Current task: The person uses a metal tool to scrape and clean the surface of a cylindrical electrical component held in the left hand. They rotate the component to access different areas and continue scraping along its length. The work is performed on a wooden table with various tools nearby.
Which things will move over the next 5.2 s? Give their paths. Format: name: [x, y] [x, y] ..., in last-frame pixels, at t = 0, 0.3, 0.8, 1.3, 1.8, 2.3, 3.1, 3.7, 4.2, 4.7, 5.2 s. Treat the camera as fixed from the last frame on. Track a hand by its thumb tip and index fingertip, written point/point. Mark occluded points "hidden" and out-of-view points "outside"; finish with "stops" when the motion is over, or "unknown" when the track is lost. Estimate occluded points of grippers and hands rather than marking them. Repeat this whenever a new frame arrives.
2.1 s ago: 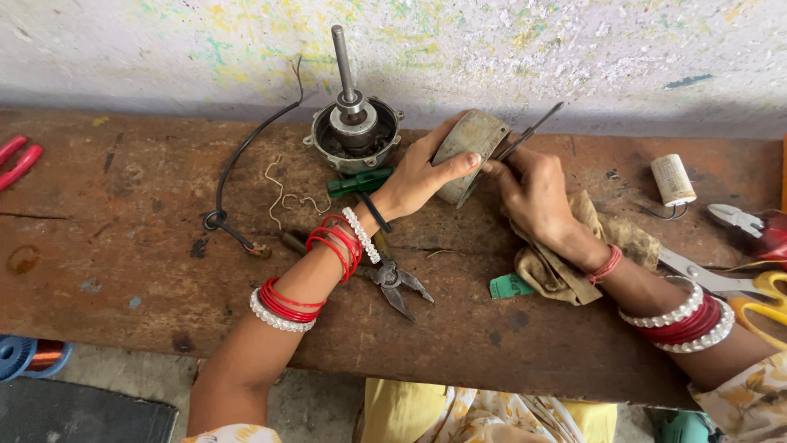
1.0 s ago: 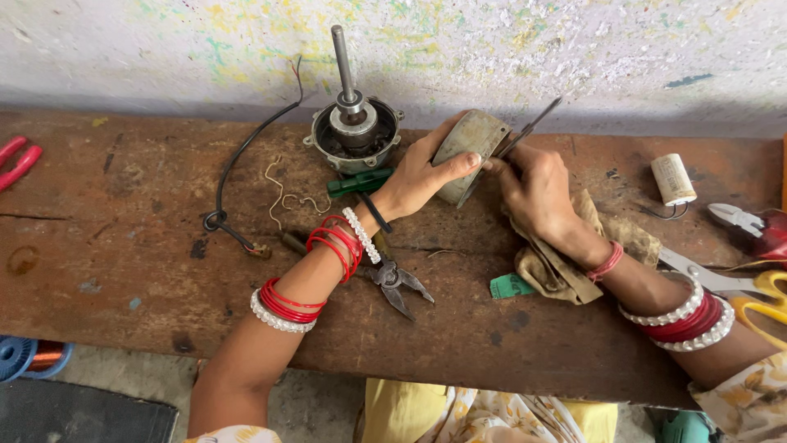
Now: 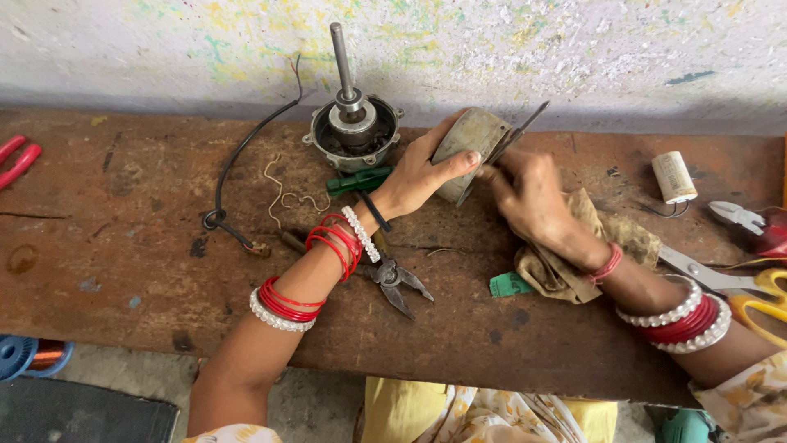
thin metal scraping tool: [516, 133] [513, 131] [508, 127] [511, 123] [511, 125] [518, 121] [512, 134] [509, 147] [511, 130] [514, 124] [558, 125]
left hand: [472, 158]/[471, 111] [469, 159]/[468, 114] [467, 157]/[467, 113] [469, 157]/[465, 111] [469, 158]/[467, 111] [469, 156]/[466, 111] [470, 154]/[468, 109] [472, 156]/[468, 108] [474, 157]/[471, 109] [472, 156]/[469, 109] [472, 157]/[461, 88]
right hand: [493, 162]/[491, 165] [489, 163]/[487, 164] [485, 166]/[487, 171] [487, 165]/[484, 162] [491, 160]/[490, 168] [496, 160]/[492, 164] [499, 157]/[502, 177] [496, 164]/[496, 178] [502, 161]/[506, 177] [493, 164]/[484, 160] [515, 137]/[510, 148]

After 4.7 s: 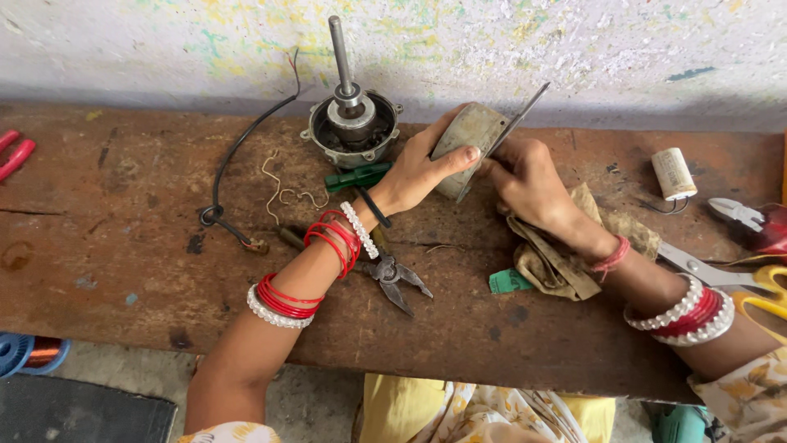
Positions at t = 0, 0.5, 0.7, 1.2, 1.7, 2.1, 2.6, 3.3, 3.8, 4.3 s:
thin metal scraping tool: [515, 122] [559, 122] [590, 119] [540, 155] [534, 141] [509, 152] [510, 151] [551, 130] [524, 129] [525, 124]
left hand: [473, 153]/[470, 107] [474, 155]/[462, 86] [472, 159]/[480, 100] [467, 154]/[473, 98] [472, 170]/[479, 103] [469, 162]/[486, 107] [474, 160]/[483, 107] [457, 139]/[470, 100] [475, 161]/[473, 99] [469, 156]/[473, 94]
right hand: [493, 162]/[485, 158] [516, 135]/[511, 146] [567, 113]/[549, 135] [500, 154]/[502, 153] [500, 155]/[500, 155] [498, 161]/[497, 166] [498, 164]/[502, 180] [508, 147]/[501, 153] [491, 155]/[492, 146] [491, 149]/[493, 142]

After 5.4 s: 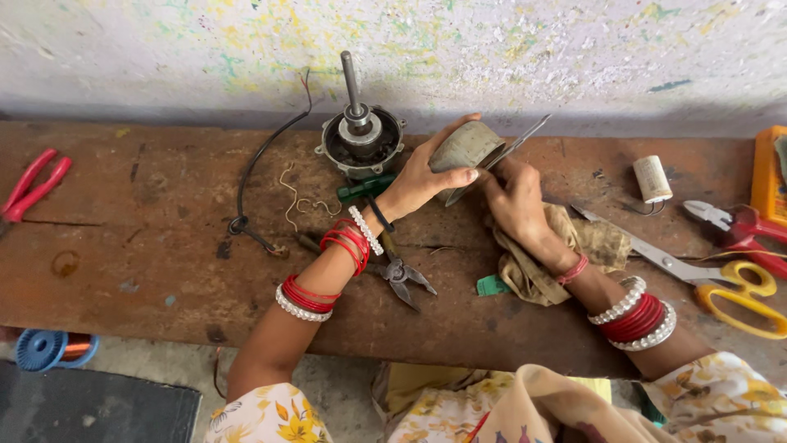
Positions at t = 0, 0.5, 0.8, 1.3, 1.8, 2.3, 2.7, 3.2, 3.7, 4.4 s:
thin metal scraping tool: [514, 145] [517, 152] [510, 161] [515, 155] [509, 157] [511, 155] [512, 153] [506, 157] [508, 154] [529, 149]
left hand: [472, 178]/[476, 116] [472, 180]/[477, 119] [472, 177]/[478, 117] [470, 162]/[476, 116] [469, 161]/[474, 115] [471, 163]/[475, 114] [470, 160]/[475, 115] [470, 160]/[476, 114] [469, 160]/[475, 114] [455, 160]/[470, 120]
right hand: [485, 172]/[486, 167] [482, 179]/[485, 173] [481, 182]/[485, 174] [492, 173]/[497, 178] [499, 172]/[496, 175] [497, 173]/[492, 165] [494, 171]/[496, 173] [489, 172]/[494, 180] [487, 171]/[494, 175] [500, 162]/[499, 157]

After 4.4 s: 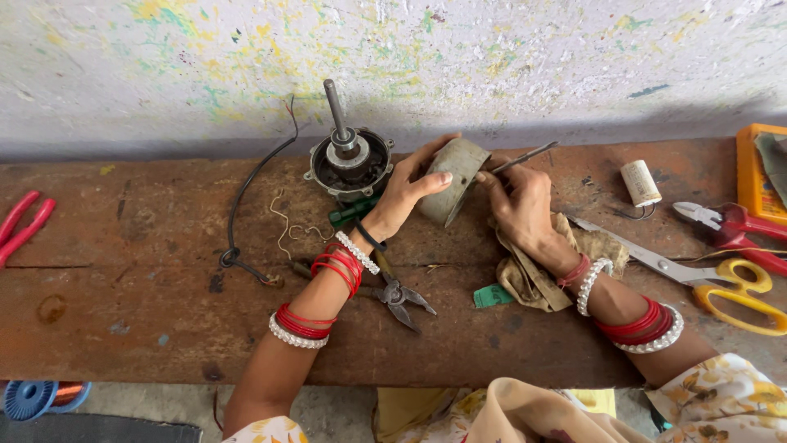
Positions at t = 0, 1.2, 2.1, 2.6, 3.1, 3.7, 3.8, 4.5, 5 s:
thin metal scraping tool: [515, 161] [504, 159] [482, 196] [467, 233] [487, 188] [498, 172] [496, 173] [491, 179] [497, 173]
right hand: [488, 175]/[487, 171] [477, 188]/[472, 187] [464, 203]/[476, 208] [486, 219]/[467, 214] [478, 197]/[468, 194] [472, 194]/[472, 199] [470, 194]/[473, 197] [471, 200]/[472, 202] [472, 190]/[470, 193]

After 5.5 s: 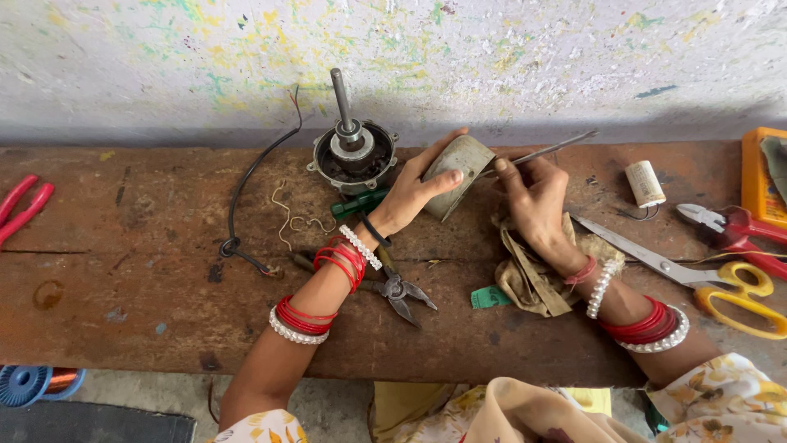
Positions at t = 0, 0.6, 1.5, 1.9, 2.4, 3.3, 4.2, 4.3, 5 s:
thin metal scraping tool: [537, 153] [520, 162] [507, 168] [511, 158] [508, 155] [504, 163] [501, 159] stops
left hand: [459, 175]/[464, 130] [458, 175]/[458, 146] [459, 175]/[466, 134] stops
right hand: [501, 161]/[500, 159] [495, 175]/[492, 169] [483, 187]/[481, 185] [482, 184]/[482, 183] [472, 186]/[476, 185] [470, 193]/[475, 190] [481, 179]/[483, 182] [482, 180]/[482, 186] [477, 181]/[479, 189]

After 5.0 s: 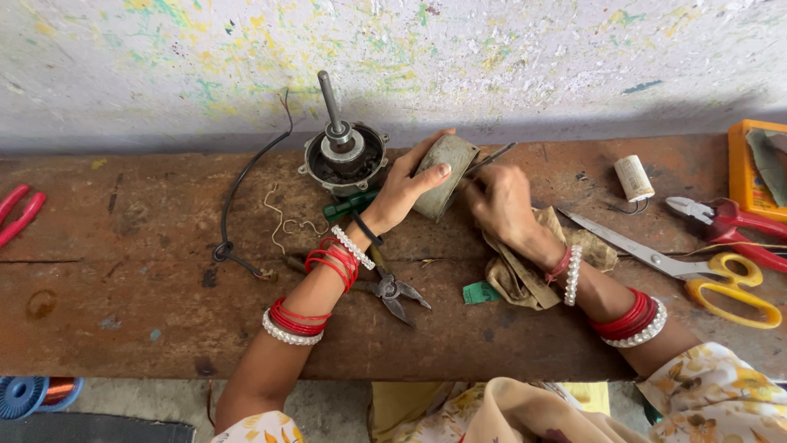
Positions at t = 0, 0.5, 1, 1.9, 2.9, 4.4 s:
thin metal scraping tool: [487, 160] [486, 169] [487, 181] [494, 160] [494, 167] [477, 174]
left hand: [447, 169]/[452, 131] [446, 167]/[452, 133] [445, 167]/[451, 133] [451, 182]/[454, 126] [444, 164]/[454, 133] [419, 162]/[446, 130]
right hand: [468, 180]/[470, 188] [468, 185]/[466, 185] [469, 183]/[463, 177] [463, 184]/[461, 184] [458, 187]/[459, 188] [442, 190]/[441, 181]

